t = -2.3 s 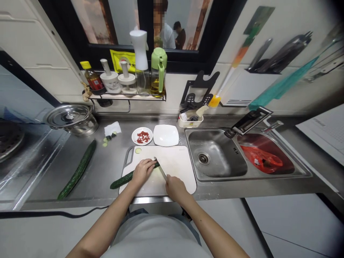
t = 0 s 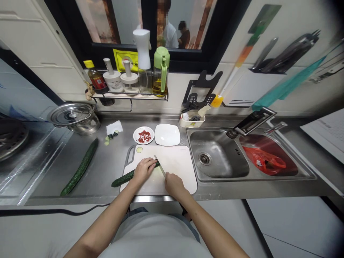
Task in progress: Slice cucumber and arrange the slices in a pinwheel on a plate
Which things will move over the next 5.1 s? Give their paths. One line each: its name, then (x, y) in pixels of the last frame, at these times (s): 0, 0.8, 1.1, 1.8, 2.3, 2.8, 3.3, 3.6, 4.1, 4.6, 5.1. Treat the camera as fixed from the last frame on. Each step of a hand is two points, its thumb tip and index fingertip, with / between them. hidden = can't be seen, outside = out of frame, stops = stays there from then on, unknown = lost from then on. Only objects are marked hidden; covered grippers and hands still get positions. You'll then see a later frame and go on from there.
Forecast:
black-handled kitchen knife: (163, 173) (161, 167) (164, 175) (161, 166) (165, 174) (169, 181) (168, 179) (163, 169) (170, 167) (173, 166) (173, 169)
left hand: (155, 164)/(158, 161) (154, 164)/(157, 161) (155, 164)/(157, 161) (155, 164)/(158, 161) (155, 163)/(158, 161) (155, 163)/(158, 161) (155, 163)/(158, 161) (155, 162)/(158, 160) (153, 161)/(156, 159) (150, 155)/(149, 149) (155, 161)/(157, 158)
right hand: (169, 178)/(166, 177) (165, 173)/(163, 172) (169, 180)/(167, 180) (165, 171)/(163, 171) (169, 179)/(167, 179) (174, 187)/(172, 186) (174, 185)/(171, 184) (168, 174)/(166, 174) (173, 171)/(171, 169) (177, 173)/(175, 162) (178, 174)/(175, 164)

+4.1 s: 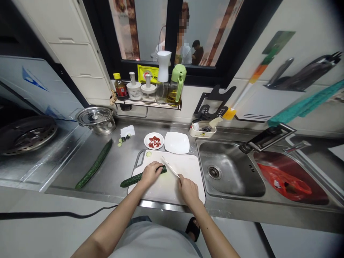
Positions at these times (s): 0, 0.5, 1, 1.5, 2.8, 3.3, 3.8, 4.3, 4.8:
black-handled kitchen knife: (177, 176) (181, 174) (181, 178) (186, 180) (187, 178) (179, 172) (172, 173) (171, 175) (171, 178)
thin cucumber slice: hidden (166, 163) (165, 167) (150, 155) stops
left hand: (161, 167)/(164, 166) (160, 161)/(159, 155) (164, 167)/(166, 164) (148, 156)/(149, 155) (146, 153)/(146, 150) (157, 165)/(158, 164) (163, 170)/(165, 168) stops
right hand: (180, 180)/(179, 178) (185, 182)/(183, 171) (185, 184)/(183, 173) (191, 187)/(189, 176) (191, 184)/(189, 177) (181, 177)/(179, 178) (175, 178)/(175, 180) (174, 180)/(174, 181) (177, 186)/(175, 186)

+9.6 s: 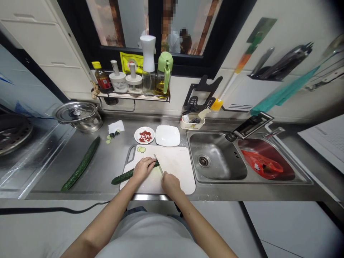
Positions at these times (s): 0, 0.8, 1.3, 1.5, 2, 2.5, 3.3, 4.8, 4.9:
black-handled kitchen knife: (162, 171) (160, 167) (163, 173) (162, 172) (160, 166) (163, 173) (160, 165) (174, 171) (175, 171)
right hand: (166, 177)/(165, 177) (164, 173)/(163, 172) (167, 179)/(166, 179) (166, 177)/(165, 177) (164, 171)/(162, 171) (168, 179)/(166, 179) (164, 171)/(163, 170) (179, 174)/(176, 165) (179, 175)/(177, 165)

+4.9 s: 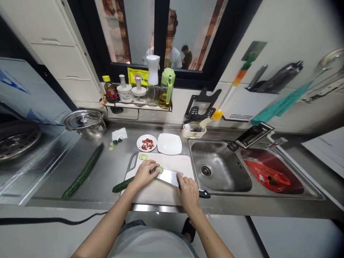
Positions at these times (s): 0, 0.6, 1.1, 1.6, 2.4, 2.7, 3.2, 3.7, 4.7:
black-handled kitchen knife: (176, 180) (182, 181) (182, 180) (181, 180) (182, 180) (182, 180) (180, 178) (179, 173) (166, 180)
thin cucumber slice: (160, 170) (148, 160) (147, 157) stops
left hand: (159, 170)/(160, 166) (146, 161)/(147, 159) (144, 158)/(145, 155) (147, 159)/(147, 156) (141, 159)/(142, 157) (141, 158)/(142, 158) (142, 158)/(142, 157) (151, 167)/(151, 167) (154, 175)/(158, 172)
right hand: (181, 184)/(178, 174) (186, 188)/(184, 178) (185, 187)/(184, 177) (185, 187)/(184, 177) (186, 187)/(184, 178) (185, 187)/(183, 177) (183, 183)/(182, 178) (180, 176)/(177, 178) (170, 184)/(169, 185)

